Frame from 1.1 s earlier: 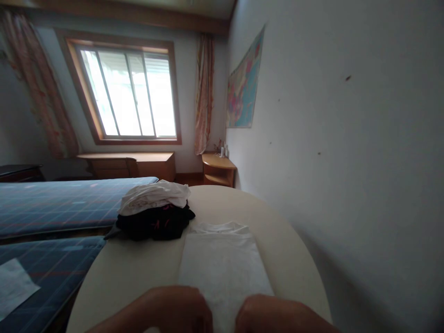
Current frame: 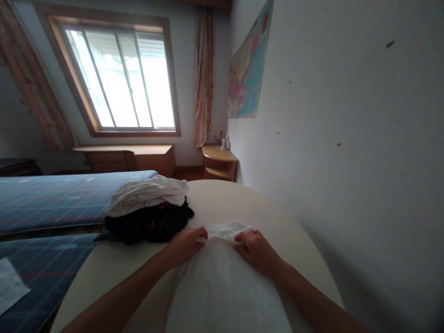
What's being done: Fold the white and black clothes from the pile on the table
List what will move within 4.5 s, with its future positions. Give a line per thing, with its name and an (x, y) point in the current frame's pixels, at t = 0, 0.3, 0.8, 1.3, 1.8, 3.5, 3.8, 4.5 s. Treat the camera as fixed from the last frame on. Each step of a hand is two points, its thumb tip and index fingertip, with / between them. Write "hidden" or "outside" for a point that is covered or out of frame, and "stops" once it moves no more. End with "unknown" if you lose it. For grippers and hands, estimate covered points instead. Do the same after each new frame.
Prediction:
white T-shirt: (225, 285) (226, 277) (225, 273) (226, 285) (225, 297) (229, 266) (229, 262) (229, 285)
left hand: (201, 245)/(205, 240) (204, 222)/(206, 219) (199, 220)/(202, 219) (215, 241)/(216, 228) (213, 249)/(215, 233) outside/(225, 282) (207, 323)/(217, 301) outside
right hand: (238, 247)/(234, 244) (235, 222)/(234, 223) (239, 218)/(234, 214) (222, 245)/(221, 229) (221, 275)/(223, 244) (250, 312)/(242, 272) outside/(237, 297) outside

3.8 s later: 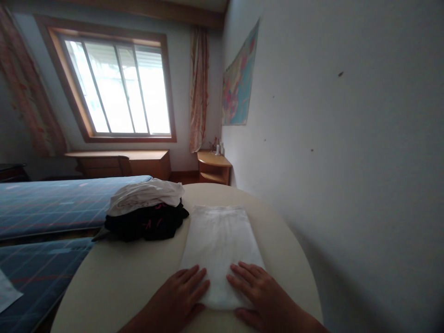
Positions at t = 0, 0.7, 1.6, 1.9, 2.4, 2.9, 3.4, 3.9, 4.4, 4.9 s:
white T-shirt: (221, 253) (221, 272) (223, 275) (223, 275) (221, 263) (224, 279) (223, 292) (224, 301) (224, 293) (221, 294)
left hand: (201, 306)/(210, 287) outside (201, 235)/(199, 223) (195, 233)/(196, 228) (195, 209)/(195, 207) (179, 271)/(189, 263) (161, 331)/(183, 319) (209, 259)/(215, 247) (199, 250)/(196, 253) (214, 281)/(216, 256)
right hand: (239, 319)/(227, 282) outside (234, 232)/(236, 221) (237, 232)/(239, 226) (239, 207)/(240, 203) (265, 263)/(256, 255) (280, 314)/(260, 306) (228, 259)/(225, 255) (236, 248)/(238, 252) (218, 291)/(216, 259)

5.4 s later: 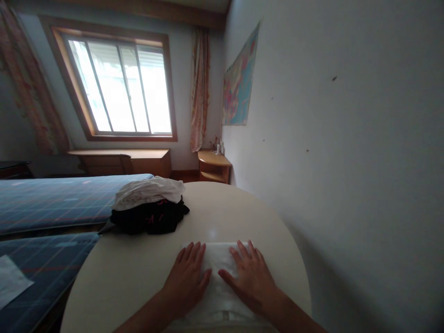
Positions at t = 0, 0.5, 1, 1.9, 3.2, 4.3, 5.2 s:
white T-shirt: (218, 285) (213, 285) (223, 278) (256, 214) (254, 206) stops
white T-shirt: (149, 191) (149, 191) (149, 191) (149, 191) (149, 191) (160, 192) (201, 240)
left hand: (209, 269)/(206, 247) (204, 261)/(202, 242) (195, 248)/(198, 239) (197, 256)/(198, 242) (197, 255)/(198, 241) (176, 206)/(180, 202) (209, 253)/(210, 254)
right hand: (220, 271)/(228, 247) (214, 281)/(216, 250) outside/(191, 304) (233, 209)/(235, 203) (217, 227)/(224, 216) (219, 235)/(223, 222) (236, 218)/(238, 213)

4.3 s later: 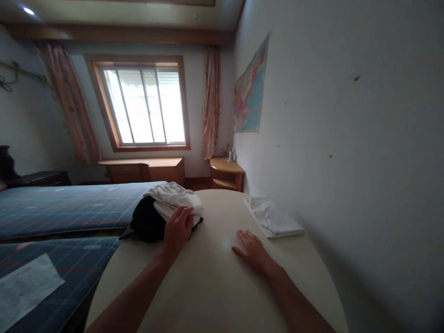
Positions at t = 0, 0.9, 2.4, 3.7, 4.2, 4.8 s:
white T-shirt: (175, 201) (215, 252) (196, 271) (193, 273) (199, 279) (209, 269)
left hand: (190, 215)/(194, 211) (223, 267)/(225, 268) (209, 243)/(210, 242) (205, 242)/(207, 242) (206, 245)/(206, 246) (191, 228)/(190, 227)
right hand: (233, 248)/(237, 233) (251, 230)/(253, 224) (237, 234)/(237, 233) (223, 254)/(222, 238) (221, 267)/(213, 252) (248, 228)/(244, 224)

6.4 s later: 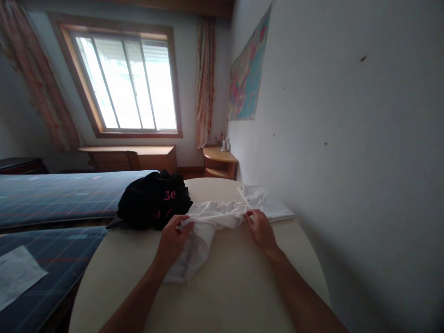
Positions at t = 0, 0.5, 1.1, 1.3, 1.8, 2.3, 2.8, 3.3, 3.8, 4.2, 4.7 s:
white T-shirt: (203, 231) (206, 229) (210, 220) (211, 231) (209, 229) (214, 226) (215, 228) (217, 225) (211, 222) (218, 223) (219, 222)
left hand: (192, 222)/(191, 219) (188, 223)/(189, 215) (163, 210)/(163, 211) (172, 214)/(170, 209) (208, 251)/(208, 253) (172, 217)/(172, 214) (194, 245)/(199, 244) (181, 230)/(185, 230) (178, 216)/(177, 218) (185, 229)/(187, 223) (188, 227)/(183, 229)
right hand: (245, 214)/(245, 217) (240, 221)/(241, 208) (262, 206)/(262, 209) (254, 211)/(255, 206) (234, 222)/(232, 220) (254, 211)/(254, 201) (238, 225)/(238, 225) (245, 218)/(244, 212) (239, 218)/(236, 219) (257, 211)/(260, 202) (253, 208)/(246, 216)

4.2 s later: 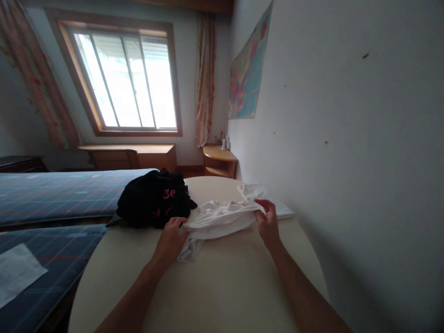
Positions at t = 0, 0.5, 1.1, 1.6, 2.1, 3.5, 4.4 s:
white T-shirt: (218, 221) (219, 220) (214, 222) (219, 220) (236, 251) (230, 266) (231, 273)
left hand: (185, 228)/(187, 222) (187, 225)/(182, 228) (183, 246)/(180, 246) (171, 211)/(168, 212) (181, 237)/(179, 241) (172, 215)/(171, 220) unknown
right hand: (257, 210)/(259, 201) (253, 206)/(246, 215) (239, 226)/(235, 208) (273, 203)/(277, 200) (320, 222)/(315, 228) (274, 219)/(271, 216) (259, 237)/(260, 242)

